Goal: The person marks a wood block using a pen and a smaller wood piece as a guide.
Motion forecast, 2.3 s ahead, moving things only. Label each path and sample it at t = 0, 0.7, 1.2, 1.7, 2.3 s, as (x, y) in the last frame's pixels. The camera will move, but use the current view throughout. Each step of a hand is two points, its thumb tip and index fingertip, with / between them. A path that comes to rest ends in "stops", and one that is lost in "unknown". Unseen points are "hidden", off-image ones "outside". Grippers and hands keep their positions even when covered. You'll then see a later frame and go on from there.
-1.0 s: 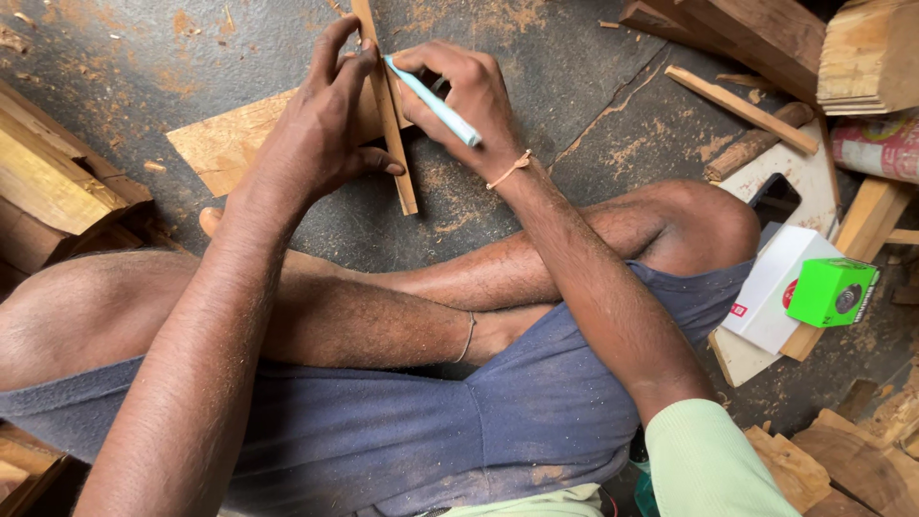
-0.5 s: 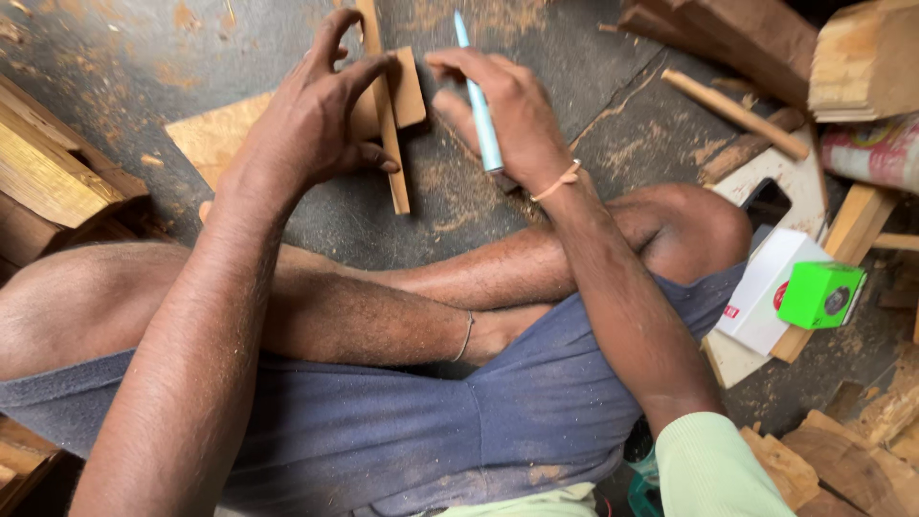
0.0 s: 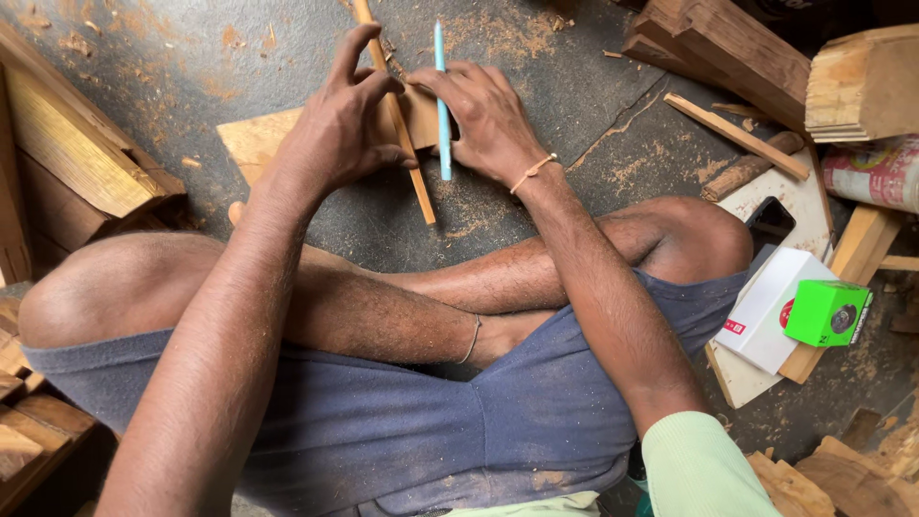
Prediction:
light blue pen: (442, 101) (494, 122) (421, 147) (459, 113) (426, 117)
thin wooden guide strip: (396, 112) (468, 96) (366, 114) (354, 112) (352, 115)
flat rectangular wood block: (339, 132) (433, 123) (436, 125) (441, 121) (445, 112)
left hand: (409, 168)/(396, 90) (335, 151)/(329, 110) (357, 164)/(361, 79) (367, 192)/(366, 88) (370, 201)/(341, 80)
right hand: (433, 149)/(415, 79) (481, 137)/(486, 120) (387, 137)/(407, 138) (426, 88)/(411, 100) (382, 116)/(380, 109)

